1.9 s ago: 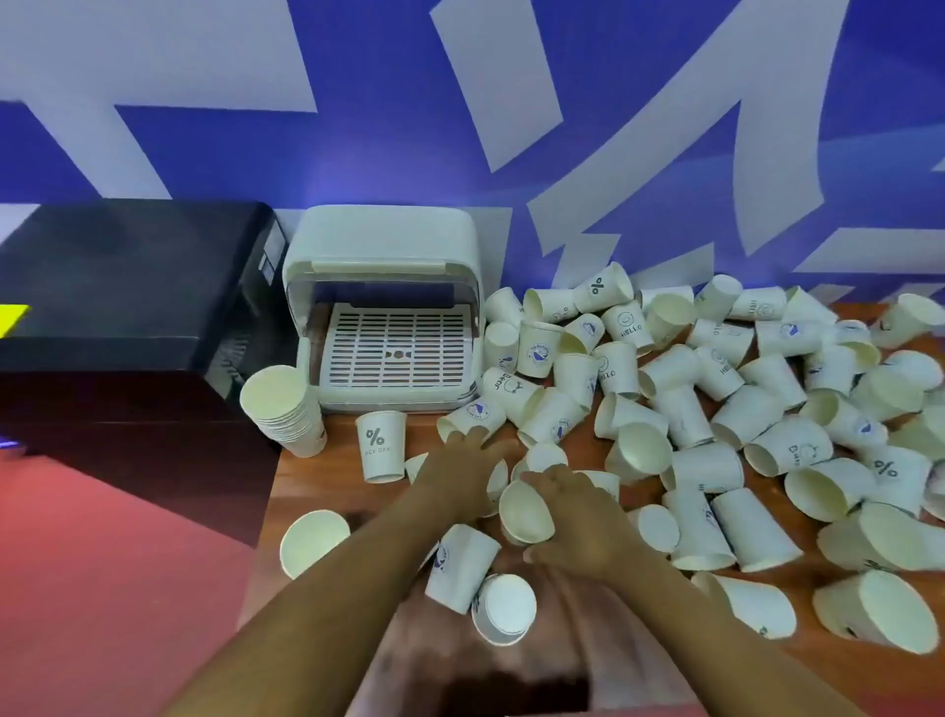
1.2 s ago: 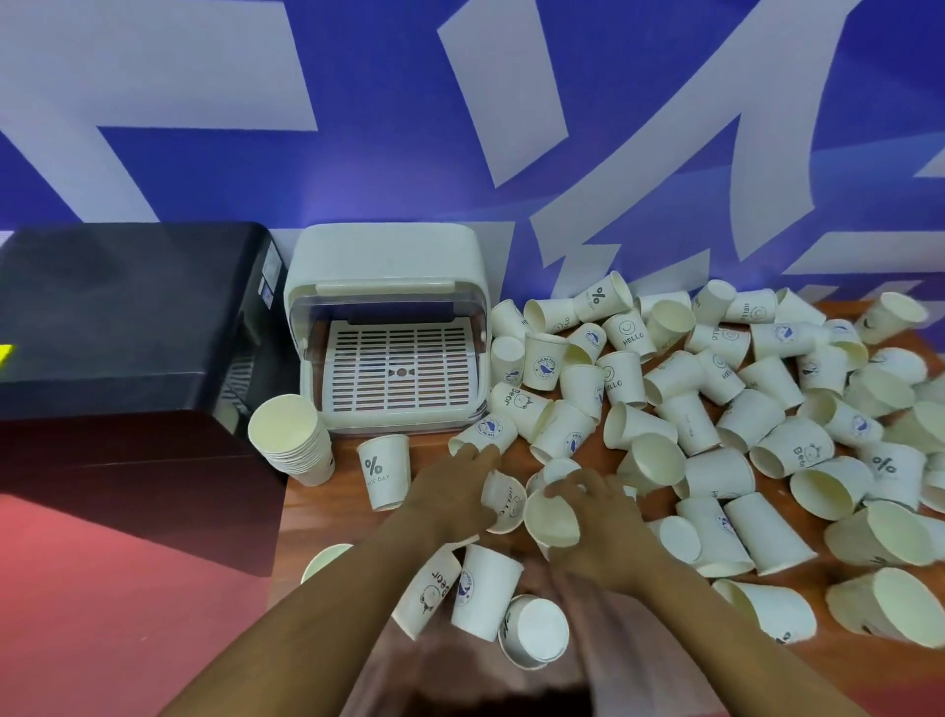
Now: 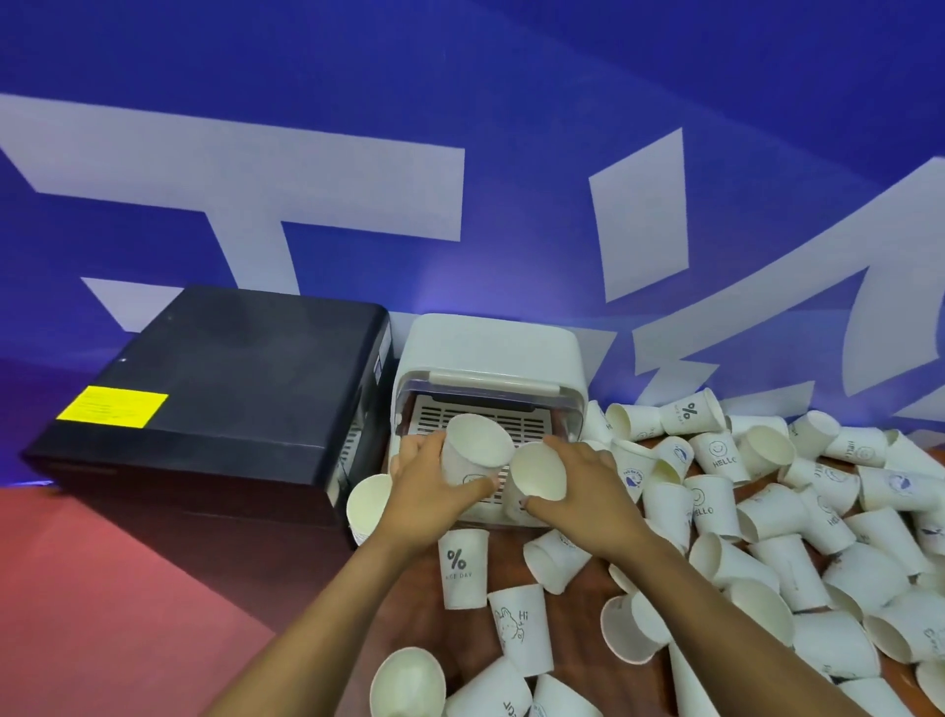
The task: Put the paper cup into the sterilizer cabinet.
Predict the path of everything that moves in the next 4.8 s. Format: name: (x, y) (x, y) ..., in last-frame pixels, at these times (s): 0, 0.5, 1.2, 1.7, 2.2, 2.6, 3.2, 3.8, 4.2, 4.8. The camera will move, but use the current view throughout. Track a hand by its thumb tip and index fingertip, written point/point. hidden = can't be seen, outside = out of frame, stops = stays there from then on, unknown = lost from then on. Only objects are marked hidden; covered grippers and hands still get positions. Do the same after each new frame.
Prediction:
white paper cup with HELLO smiley: (475, 451) (448, 429) (441, 445) (439, 445) (426, 457) (426, 457) (426, 457) hidden hidden hidden
white paper cup: (534, 476) (496, 446) (477, 451) (482, 462) (478, 473) stops
white paper cup with percent sign: (464, 568) (464, 568) (464, 568) (464, 568) (464, 568) (471, 567) (471, 575) (450, 455) (428, 422) (431, 434)
white paper cup with Hi cartoon: (521, 628) (521, 628) (521, 628) (521, 628) (521, 628) (520, 627) (526, 596) (512, 490) (496, 451) (492, 453)
left hand: (493, 478)/(462, 428) (457, 462)/(434, 396) (432, 471)/(429, 417) (441, 465)/(440, 421) (468, 548)/(477, 519) (458, 563)/(467, 509) (462, 559)/(467, 536) (442, 461)/(447, 459) (414, 430)/(424, 429) (411, 444)/(427, 441)
right hand: (524, 494)/(544, 427) (477, 468)/(505, 414) (465, 470)/(491, 421) (478, 480)/(495, 430) (522, 572)/(512, 551) (523, 611)/(510, 568) (544, 584)/(532, 572) (531, 500)/(523, 486) (509, 461)/(503, 453) (500, 462)/(497, 463)

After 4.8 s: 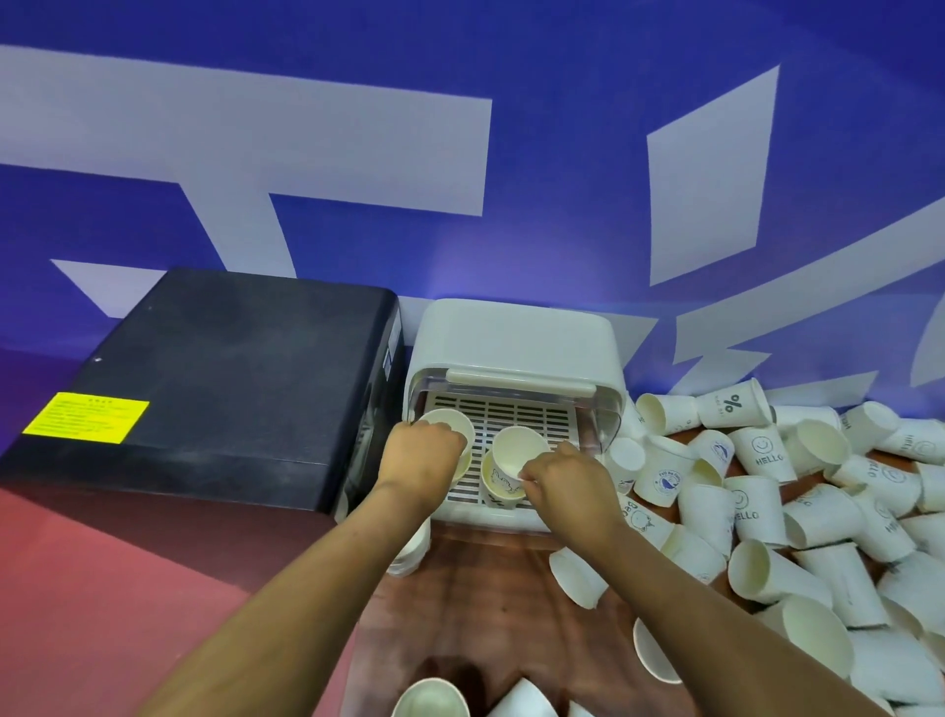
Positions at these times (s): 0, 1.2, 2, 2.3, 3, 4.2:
white paper cup with Hi cartoon: (517, 457) (503, 474) stops
white paper cup with blue logo: (580, 574) (580, 574) (603, 566) (601, 562) (594, 582) (448, 452)
white paper cup: (656, 650) (656, 650) (676, 654) (682, 655) (692, 580) (568, 484)
left hand: (428, 452)/(444, 446) (535, 560)/(544, 526) (596, 596)/(568, 574) (599, 584)/(571, 575) (591, 574)/(579, 562) (449, 444)/(458, 432)
right hand: (527, 472)/(523, 470) (624, 564)/(613, 531) (675, 666)/(653, 594) (685, 667)/(660, 604) (693, 569)/(694, 519) (586, 513)/(595, 504)

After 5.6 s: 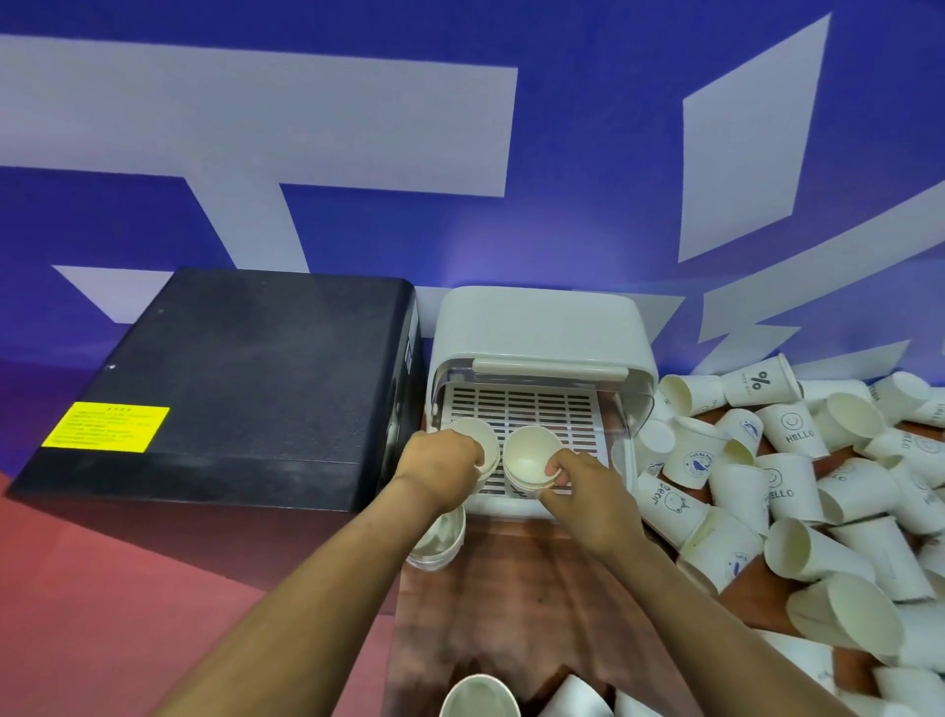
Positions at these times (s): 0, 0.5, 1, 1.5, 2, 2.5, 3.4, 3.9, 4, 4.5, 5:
white paper cup: (480, 699) (480, 699) (480, 699) outside (493, 710) (499, 660) (498, 467) (490, 439) (489, 435) (484, 443) hidden
white paper cup with black drawing: (576, 699) (576, 699) (576, 699) outside (552, 714) (573, 647) (589, 471) (557, 451) (557, 449) (534, 448) (531, 458)
left hand: (465, 458)/(472, 462) (482, 468)/(492, 445) (486, 632)/(492, 595) outside/(489, 688) outside/(494, 657) outside/(498, 618) (530, 499)/(488, 401) (511, 459)/(476, 381) (506, 454)/(473, 378) (492, 469)/(470, 401) (521, 455)/(511, 388)
right hand: (544, 488)/(546, 470) (571, 525)/(567, 490) (616, 665)/(605, 608) outside outside/(517, 714) outside/(581, 617) (584, 525)/(612, 443) (553, 493)/(582, 422) (550, 487)/(580, 420) (529, 472)/(553, 417) (567, 489)/(582, 432)

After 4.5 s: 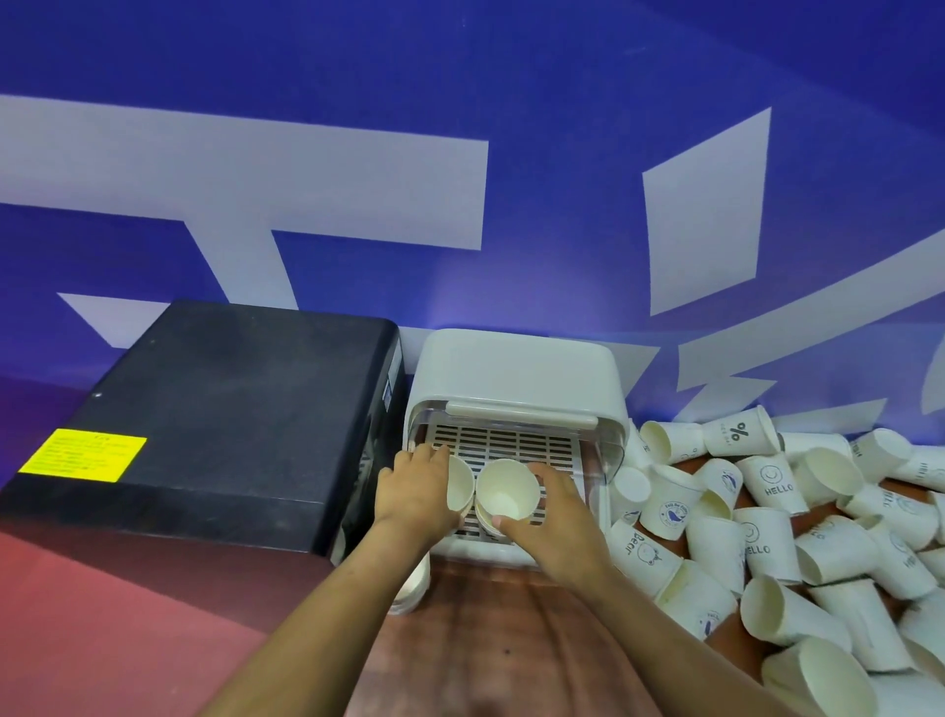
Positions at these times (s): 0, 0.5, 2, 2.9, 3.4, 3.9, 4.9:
white paper cup with blue logo: hidden hidden outside (593, 713) (462, 634) (434, 511) (457, 480)
white paper cup with percent sign: hidden hidden outside outside (599, 676) (542, 585) (512, 491)
left hand: (461, 511)/(445, 441) (486, 500)/(480, 433) outside outside/(571, 647) (468, 668)/(472, 558) (445, 536)/(431, 454) (460, 502)/(448, 444)
right hand: (496, 517)/(525, 461) (533, 536)/(552, 478) outside outside/(705, 657) outside/(614, 583) (522, 610)/(564, 535) (500, 523)/(529, 455)

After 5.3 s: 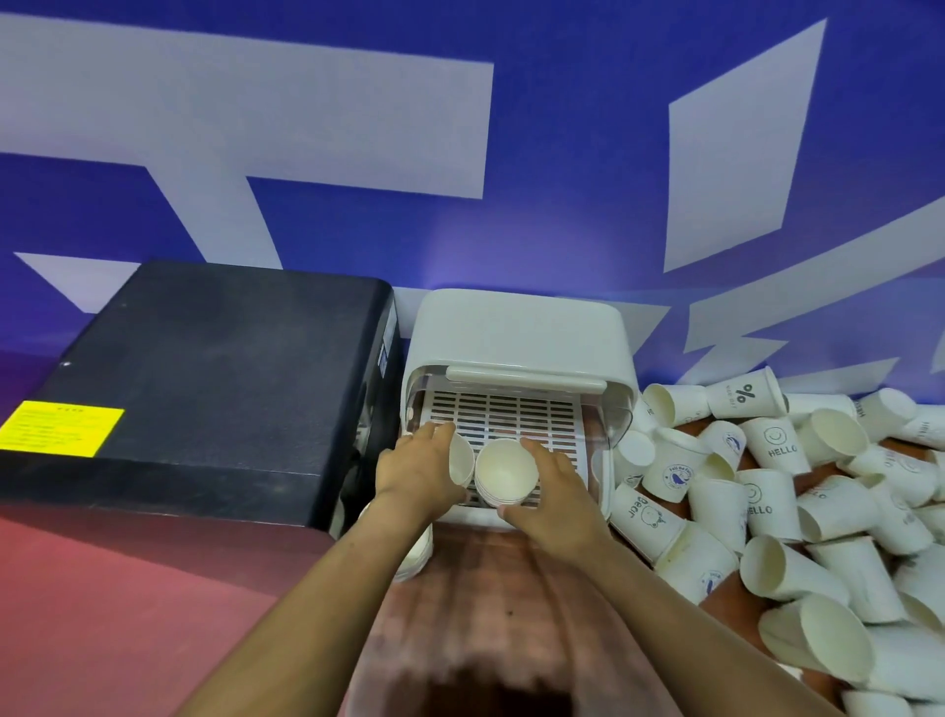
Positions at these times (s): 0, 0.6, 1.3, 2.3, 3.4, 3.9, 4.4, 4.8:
white paper cup with blue logo: (458, 461) (438, 462) (438, 462) (438, 462) (438, 462) hidden hidden hidden
white paper cup with black drawing: (645, 522) (651, 523) (658, 525) (667, 536) (592, 503) (442, 467) (442, 448) (451, 451)
white paper cup with blue logo: (695, 563) (695, 563) (693, 571) (707, 573) (704, 529) (584, 531) (531, 463) (509, 465)
left hand: (468, 490)/(451, 422) (532, 535)/(539, 469) (662, 582)/(679, 520) (681, 546)/(697, 500) (626, 553)/(587, 443) (451, 506)/(427, 415) (456, 478)/(431, 400) (462, 472)/(439, 417)
right hand: (499, 506)/(522, 435) (590, 571)/(596, 523) (733, 580)/(708, 525) (774, 604)/(733, 547) (741, 571)/(721, 474) (593, 560)/(586, 465) (517, 488)/(538, 411) (493, 491)/(510, 420)

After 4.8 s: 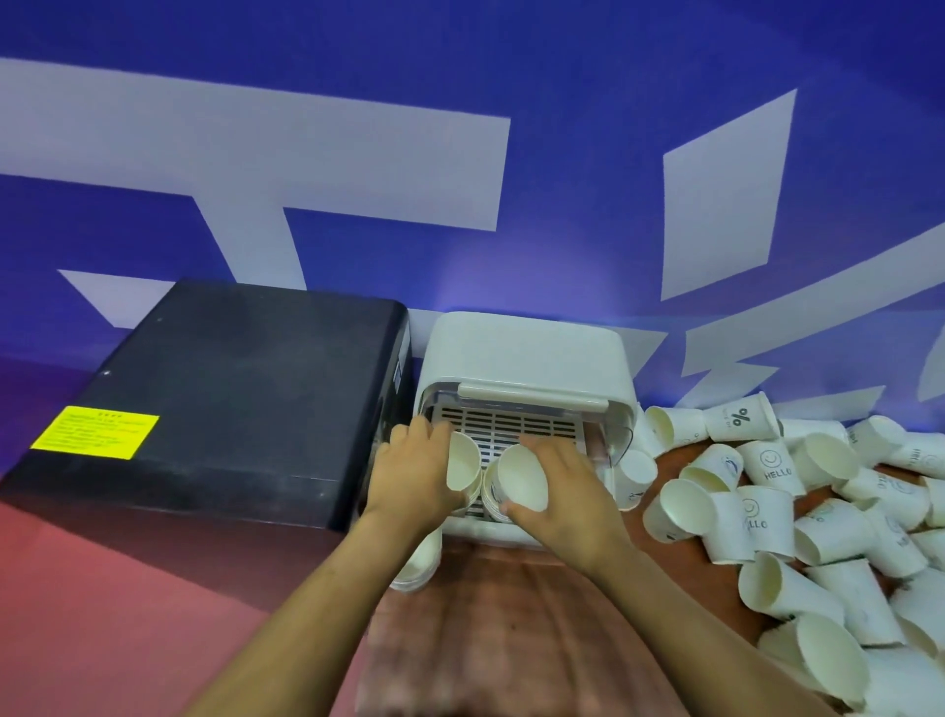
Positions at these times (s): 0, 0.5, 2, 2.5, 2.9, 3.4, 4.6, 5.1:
white paper cup with bear print: outside outside outside outside (725, 668) (638, 566) (441, 458) (466, 454)
white paper cup: (815, 655) (815, 655) (821, 653) (813, 650) (830, 650) (736, 624) (533, 480) (528, 467)
left hand: (472, 484)/(450, 431) (484, 493)/(463, 421) (767, 670)/(705, 599) (809, 709)/(736, 650) (776, 684)/(714, 601) (674, 616)/(625, 512) (461, 493)/(431, 407) (471, 481)/(457, 407)
right hand: (500, 502)/(517, 435) (497, 502)/(513, 438) (835, 676)/(825, 595) (837, 684)/(821, 599) (852, 672)/(843, 584) (757, 637)/(758, 554) (546, 486)/(558, 436) (523, 476)/(544, 428)

